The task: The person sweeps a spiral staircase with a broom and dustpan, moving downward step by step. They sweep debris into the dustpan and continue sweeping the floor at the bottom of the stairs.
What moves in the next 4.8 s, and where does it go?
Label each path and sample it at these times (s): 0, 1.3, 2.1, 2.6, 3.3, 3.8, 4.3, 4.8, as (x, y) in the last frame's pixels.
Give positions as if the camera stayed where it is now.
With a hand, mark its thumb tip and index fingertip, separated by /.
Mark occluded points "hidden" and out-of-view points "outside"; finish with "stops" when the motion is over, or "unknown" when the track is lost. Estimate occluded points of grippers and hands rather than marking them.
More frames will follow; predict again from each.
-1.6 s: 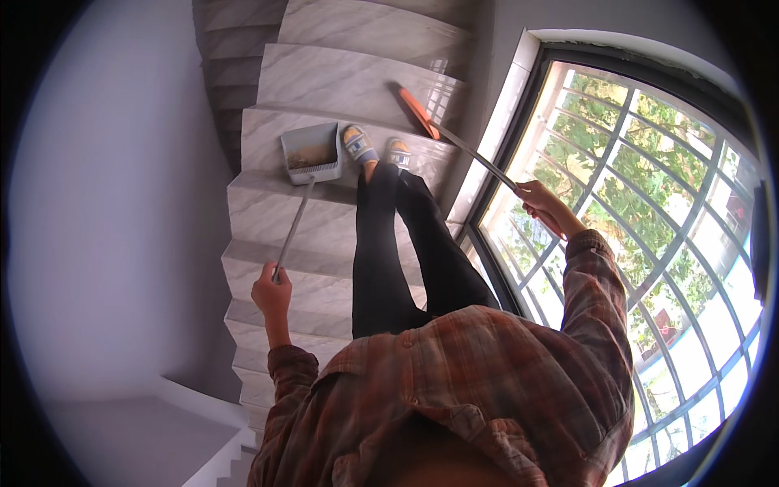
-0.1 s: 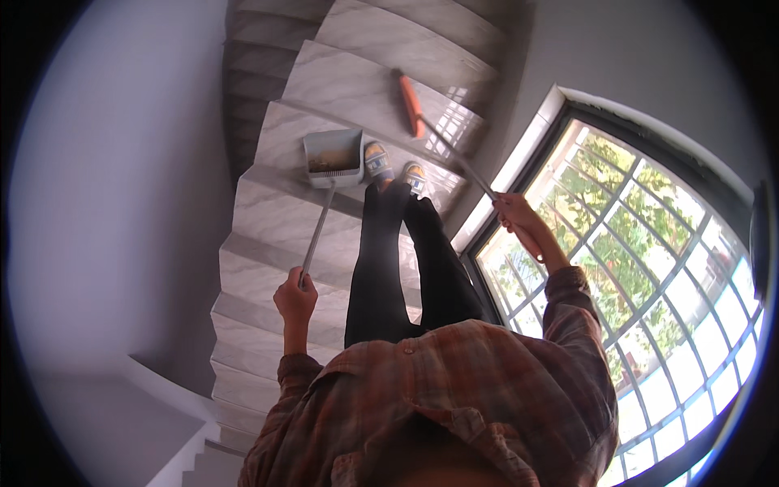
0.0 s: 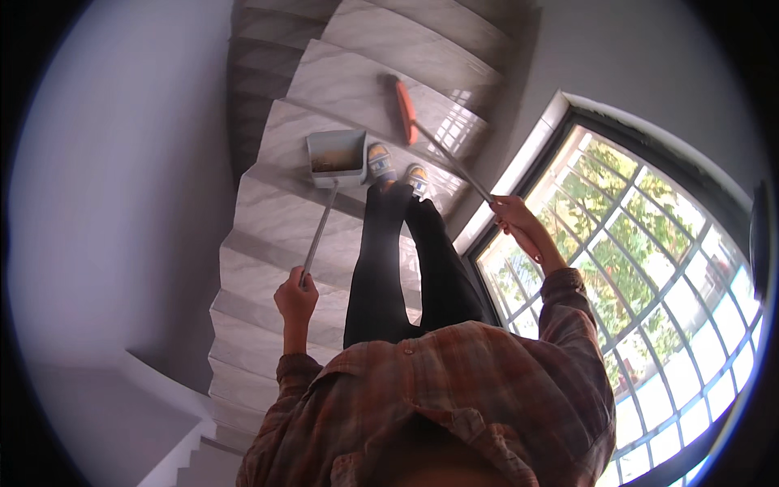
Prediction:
orange broom with metal handle: (453, 158) (475, 74) (531, 102) (496, 88) (529, 106) (532, 129) (537, 105) (538, 114)
gray long-handled dustpan: (336, 162) (351, 55) (409, 47) (413, 40) (402, 50) (409, 46) (414, 40) (401, 30)
left hand: (307, 275)/(304, 271) (313, 175)/(305, 168) (346, 128)/(338, 123) (358, 122)/(352, 118) (344, 129)/(336, 122) (345, 126)/(338, 120) (351, 112)/(344, 106) (327, 102)/(321, 96)
right hand: (492, 204)/(489, 202) (515, 109)/(512, 113) (557, 131)/(553, 132) (529, 126)/(522, 126) (553, 139)/(549, 135) (557, 159)/(551, 158) (555, 149)/(555, 144) (557, 148)/(555, 141)

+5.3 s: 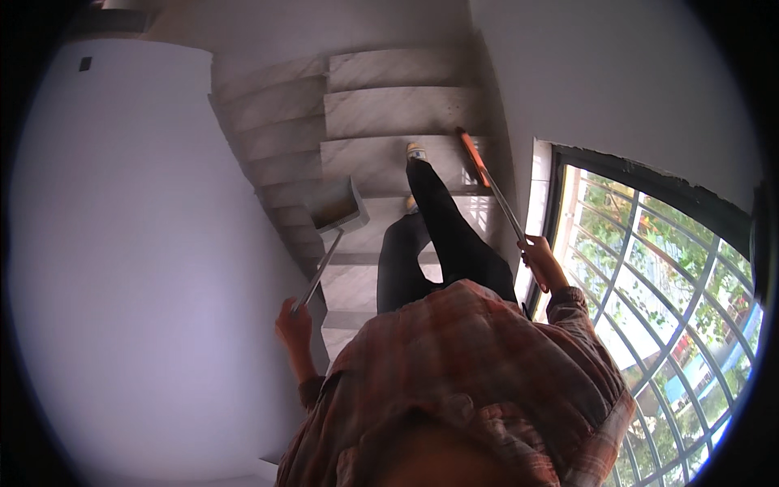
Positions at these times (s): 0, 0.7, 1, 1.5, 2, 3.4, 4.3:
orange broom with metal handle: (504, 206) (472, 185) (476, 195) (454, 130) (447, 160) (413, 148) (457, 130)
gray long-handled dustpan: (336, 208) (331, 119) (358, 80) (361, 31) (334, 33) (358, 37) (357, 49)
left hand: (303, 303)/(294, 299) (250, 168)/(245, 161) (259, 93)/(256, 87) (268, 42)/(267, 37) (270, 31)/(270, 26) (283, 22)/(284, 17) (264, 39)/(263, 38)
right hand: (520, 242)/(519, 241) (468, 207)/(469, 207) (465, 214)/(465, 215) (440, 116)/(438, 116) (427, 163)/(426, 164) (394, 148)/(392, 150) (440, 147)/(440, 149)

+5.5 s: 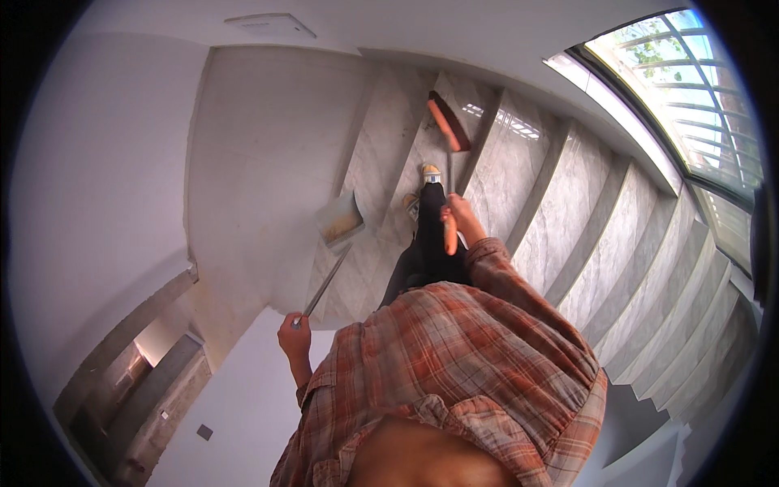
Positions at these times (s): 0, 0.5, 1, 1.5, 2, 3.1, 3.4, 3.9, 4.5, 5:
orange broom with metal handle: (449, 177) (484, 189) (584, 276) (573, 194) (530, 215) (616, 233) (641, 226) (636, 244) (657, 275) (660, 326)
gray long-handled dustpan: (341, 224) (350, 229) (369, 220) (350, 201) (349, 227) (364, 210) (363, 221) (353, 208) (375, 204) (381, 203)
left hand: (303, 317)/(300, 314) (301, 302)/(298, 299) (297, 271)/(293, 268) (287, 277)/(285, 273) (285, 271)/(282, 268) (301, 268)/(300, 266) (301, 258)/(298, 255) (303, 256)/(301, 255) (309, 233)/(307, 231) (326, 219)/(324, 217)
right hand: (449, 194)/(449, 199) (489, 225)/(481, 223) (558, 299)/(556, 296) (549, 198)/(545, 204) (513, 238)/(514, 255) (596, 302)/(606, 277) (624, 283)/(625, 269) (605, 275)/(612, 265) (608, 362)/(624, 330) (596, 404)/(613, 376)

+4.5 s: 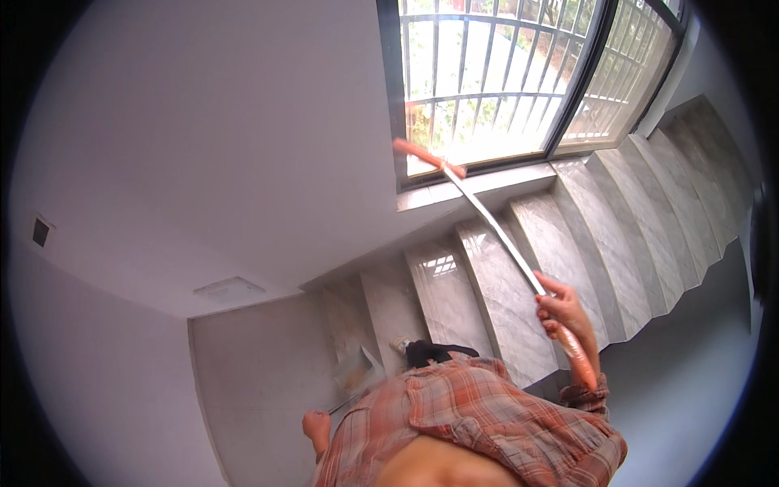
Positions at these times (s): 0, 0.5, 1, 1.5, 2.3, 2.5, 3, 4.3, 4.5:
orange broom with metal handle: (499, 233) (551, 242) (523, 280) (508, 271) (445, 308) (488, 311) (487, 318) (496, 281) (489, 273)
gray long-handled dustpan: (358, 373) (362, 370) (361, 368) (349, 372) (350, 392) (348, 390) (351, 381) (353, 394) (354, 397)
left hand: (322, 413)/(321, 414) (330, 399)/(328, 399) (340, 374)/(338, 375) (322, 427)/(320, 427) (322, 441)/(320, 441) (321, 433)/(318, 434) (322, 436)/(320, 436) (335, 439)/(333, 440) (336, 440)/(334, 441)
right hand: (540, 300)/(535, 277) (581, 326)/(578, 302) (531, 307)/(531, 308) (501, 299)/(507, 296) (473, 344)/(473, 336) (508, 344)/(508, 347) (501, 339)/(502, 343) (543, 321)/(539, 309) (526, 311)/(523, 302)

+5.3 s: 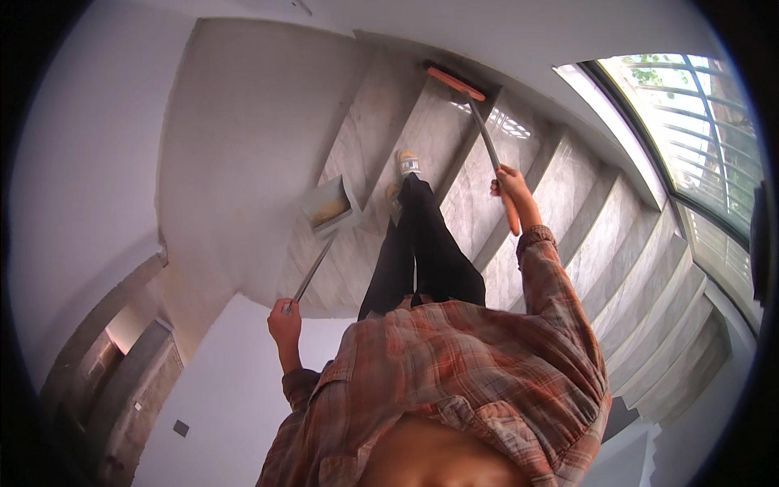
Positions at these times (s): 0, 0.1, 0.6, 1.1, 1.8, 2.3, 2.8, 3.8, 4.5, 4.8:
orange broom with metal handle: (484, 134) (480, 151) (475, 151) (442, 162) (450, 178) (441, 197) (406, 226) (342, 205) (373, 105) (401, 112)
gray long-handled dustpan: (330, 208) (327, 210) (331, 222) (331, 214) (287, 166) (272, 148) (275, 100) (280, 70) (273, 75) (279, 71)
left hand: (294, 304)/(290, 302) (295, 310)/(292, 309) (312, 317)/(309, 316) (302, 313)/(298, 313) (239, 245)/(234, 244) (207, 200)/(203, 199) (198, 123)/(195, 121) (224, 69)/(223, 66) (220, 85)/(219, 83) (227, 82)/(225, 81)
right hand: (498, 170)/(496, 166) (485, 187)/(485, 193) (489, 192)/(490, 186) (465, 195)/(462, 192) (451, 210)/(455, 204) (431, 229)/(440, 226) (378, 263)/(387, 259) (318, 207)/(320, 209) (362, 141)/(375, 131) (395, 150)/(402, 145)

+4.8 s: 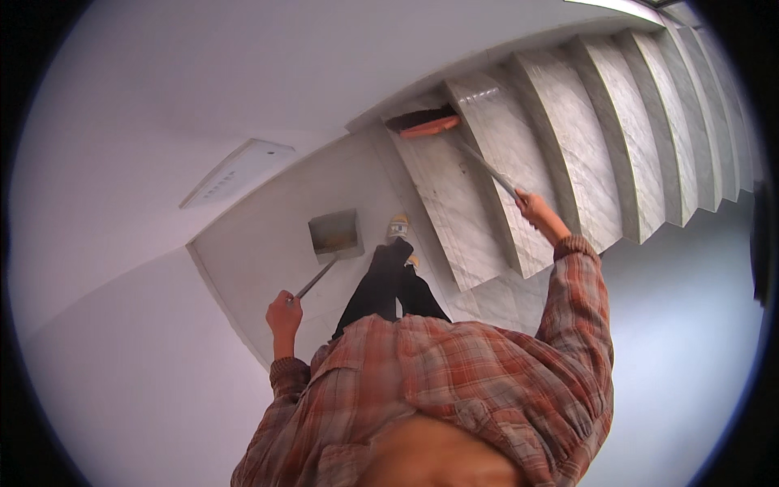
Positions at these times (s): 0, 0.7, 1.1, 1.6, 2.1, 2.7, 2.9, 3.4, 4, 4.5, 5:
orange broom with metal handle: (483, 163) (468, 232) (476, 259) (425, 270) (444, 253) (380, 256) (403, 246) (458, 266) (464, 312) (455, 330) (447, 295)
gray long-handled dustpan: (336, 237) (359, 203) (370, 210) (386, 210) (377, 211) (338, 211) (315, 218) (318, 230) (363, 236) (375, 246) (375, 248)
left hand: (296, 299)/(291, 299) (313, 248)/(308, 246) (340, 233)/(341, 229) (364, 234)/(369, 231) (361, 236)/(366, 233) (305, 249)/(303, 246) (287, 254)/(285, 251) (277, 254)/(272, 252) (307, 253)/(304, 249) (325, 253)/(323, 249) (321, 255)/(318, 250)
right hand: (518, 201)/(514, 190) (472, 276)/(477, 265) (477, 306)/(478, 296) (419, 306)/(419, 304) (435, 290)/(443, 282) (387, 303)/(394, 290) (405, 296)/(418, 279) (444, 304)/(451, 296) (444, 325)/(441, 325) (434, 353)/(433, 349) (425, 308)/(431, 304)

